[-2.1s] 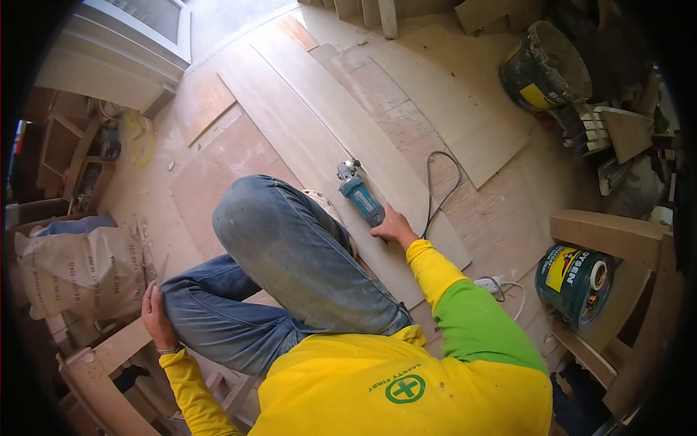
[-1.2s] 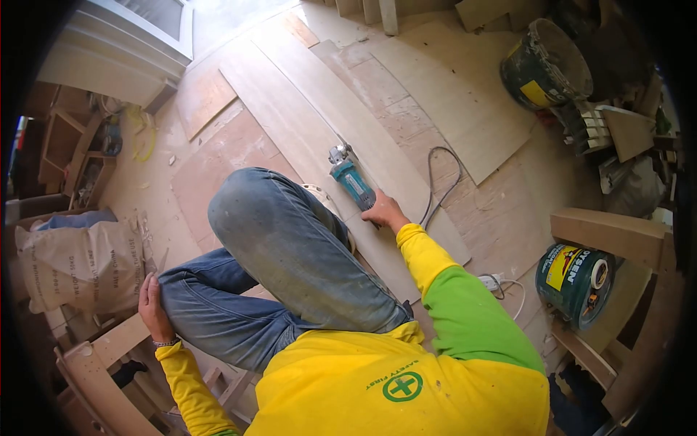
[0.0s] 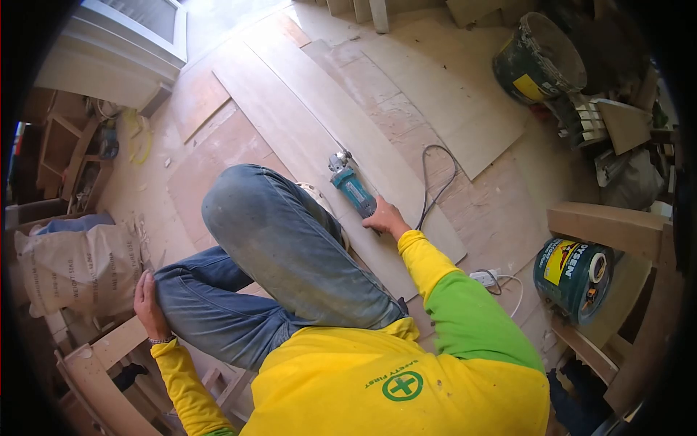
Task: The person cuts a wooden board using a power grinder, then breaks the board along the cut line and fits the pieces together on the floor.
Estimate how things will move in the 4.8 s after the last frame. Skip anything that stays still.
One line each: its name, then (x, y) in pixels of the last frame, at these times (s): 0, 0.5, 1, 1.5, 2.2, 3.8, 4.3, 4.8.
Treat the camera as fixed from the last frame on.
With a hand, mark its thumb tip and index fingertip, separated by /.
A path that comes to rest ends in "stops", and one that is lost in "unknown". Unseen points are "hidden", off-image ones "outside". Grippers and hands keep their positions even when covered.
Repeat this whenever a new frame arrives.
teal angle grinder: (354, 191) (363, 203) (348, 184) (367, 208) (352, 189) (364, 204) (366, 207) (363, 202)
right hand: (366, 218)/(375, 199) (375, 231)/(384, 212) (359, 212)/(368, 193) (378, 236)/(387, 216) (364, 216)/(374, 195) (375, 233)/(384, 213) (377, 235)/(386, 215) (373, 230)/(383, 209)

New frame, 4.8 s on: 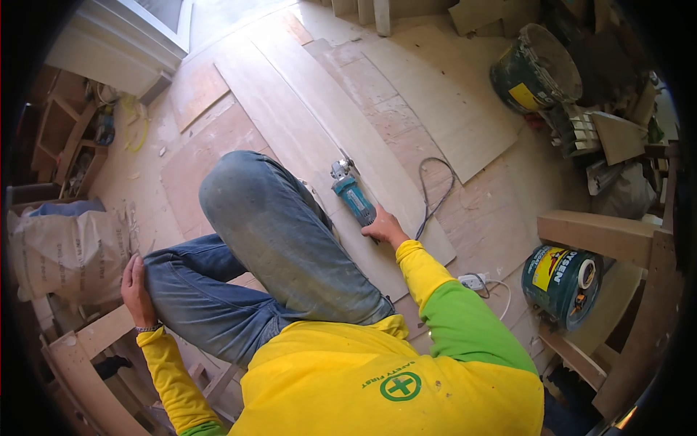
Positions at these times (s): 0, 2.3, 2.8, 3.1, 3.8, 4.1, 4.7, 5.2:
teal angle grinder: (355, 199) (366, 216) (361, 210) (368, 218) stops
right hand: (364, 228)/(375, 208) (376, 243)/(385, 223) (371, 237)/(380, 218) (379, 247)/(388, 227) stops

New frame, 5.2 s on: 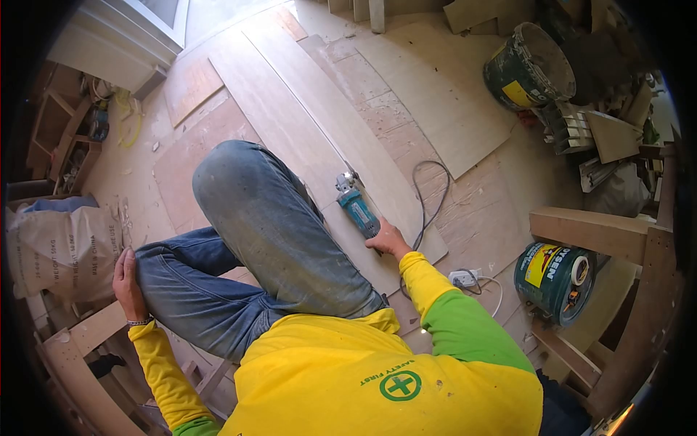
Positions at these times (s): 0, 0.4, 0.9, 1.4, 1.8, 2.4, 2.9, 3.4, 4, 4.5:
teal angle grinder: (358, 211) (362, 215) (360, 213) (365, 212) (369, 116) (248, 37) outside outside (515, 33) (550, 179)
right hand: (369, 239)/(378, 218) (372, 243)/(381, 223) (369, 241)/(378, 221) (375, 241)/(382, 223) (360, 156)/(373, 134) (203, 72)/(210, 54) (192, 75)/(200, 47) (241, 59)/(260, 31) (448, 96)/(457, 73) (520, 199)/(527, 194)

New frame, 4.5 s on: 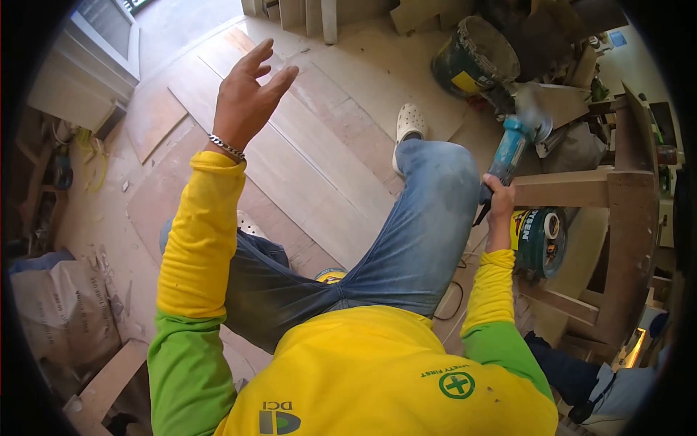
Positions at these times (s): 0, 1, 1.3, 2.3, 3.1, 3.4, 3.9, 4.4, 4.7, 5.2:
teal angle grinder: (509, 153) (473, 175) (476, 184) hidden hidden (456, 198) stops
long pale wood-grain board: (279, 144) (279, 144) (279, 144) (279, 144) (279, 144) (279, 144) (279, 144) (254, 117) (253, 115) (264, 131)
left hand: (296, 66)/(269, 38) (335, 97)/(315, 74) (331, 99)/(314, 77) (338, 108)/(321, 82) (272, 86)/(249, 67) (254, 90)/(234, 80) (222, 145)/(218, 151) (246, 156)/(233, 165) (244, 154)/(232, 164) (241, 153)/(232, 163)
right hand: (488, 173)/(493, 169) (407, 107)/(407, 104) (455, 195)/(464, 199) (500, 158)/(509, 161) (494, 144)/(503, 119) (434, 92)/(434, 76) (297, 91)/(309, 88) (320, 130)/(333, 121) (307, 117)/(320, 110) (304, 114)/(318, 113)

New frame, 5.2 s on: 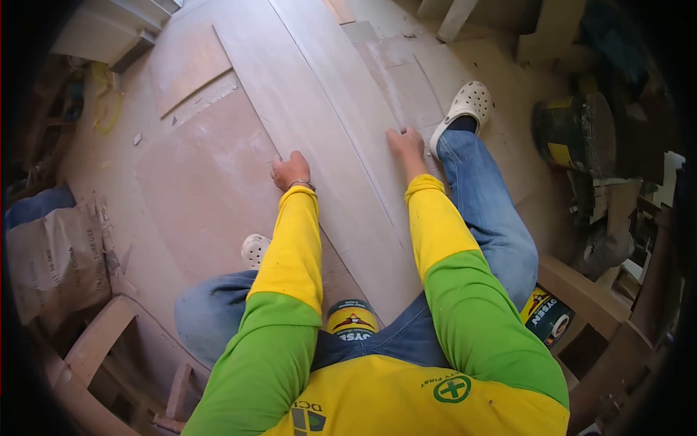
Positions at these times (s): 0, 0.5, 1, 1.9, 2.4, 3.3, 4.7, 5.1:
long pale wood-grain board: (329, 125) (331, 121) (335, 146) (339, 148) (354, 298) (340, 194) (345, 149) (325, 126)
left hand: (294, 151)/(278, 155) (293, 147)/(274, 149) (296, 153)/(283, 154) (322, 169)/(304, 159) (132, 281)/(127, 181) (79, 273)/(82, 218) (125, 287)/(120, 217) (109, 311)/(95, 243)
right hand: (389, 127)/(404, 128) (388, 120)/(403, 124) (408, 96)/(426, 94) (492, 274)/(497, 256) (489, 101)/(492, 95) (491, 89)/(489, 88) (479, 188)/(478, 189) (487, 97)/(487, 95)

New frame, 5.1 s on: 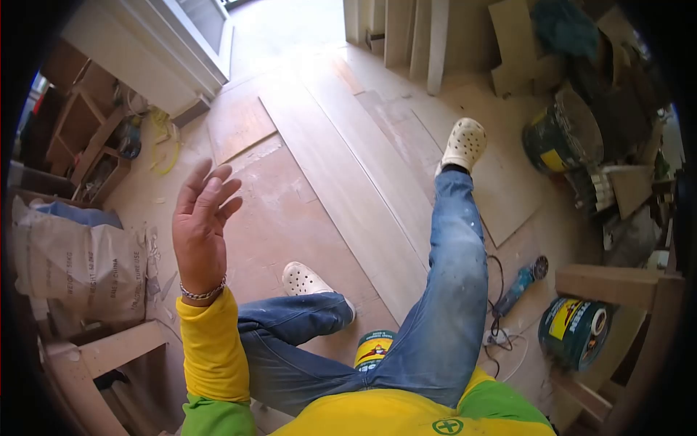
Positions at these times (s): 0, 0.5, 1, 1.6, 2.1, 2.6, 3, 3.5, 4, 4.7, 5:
teal angle grinder: (518, 288) (518, 288) (518, 288) (518, 288) (529, 294) (527, 289) (529, 278) (418, 199) (340, 221) (322, 226) (321, 219)
left hand: (208, 181)/(210, 157) (205, 176)/(207, 152) (192, 171)/(198, 148) (231, 138)/(229, 123) (283, 185)/(273, 173) (381, 290)/(371, 279) (400, 280)/(391, 274) (420, 204)/(423, 208) (348, 213)/(351, 213) (379, 237)/(342, 243) (375, 237)/(340, 239)
right hand: (462, 123)/(463, 122) (465, 122)/(471, 122) (459, 121)/(459, 123) (475, 328)/(474, 329) (502, 300)/(509, 296) (503, 288)/(518, 288) (510, 286)/(517, 282) (444, 224)/(433, 211) (390, 228)/(363, 208) (353, 238)/(336, 228) (348, 232)/(332, 225)

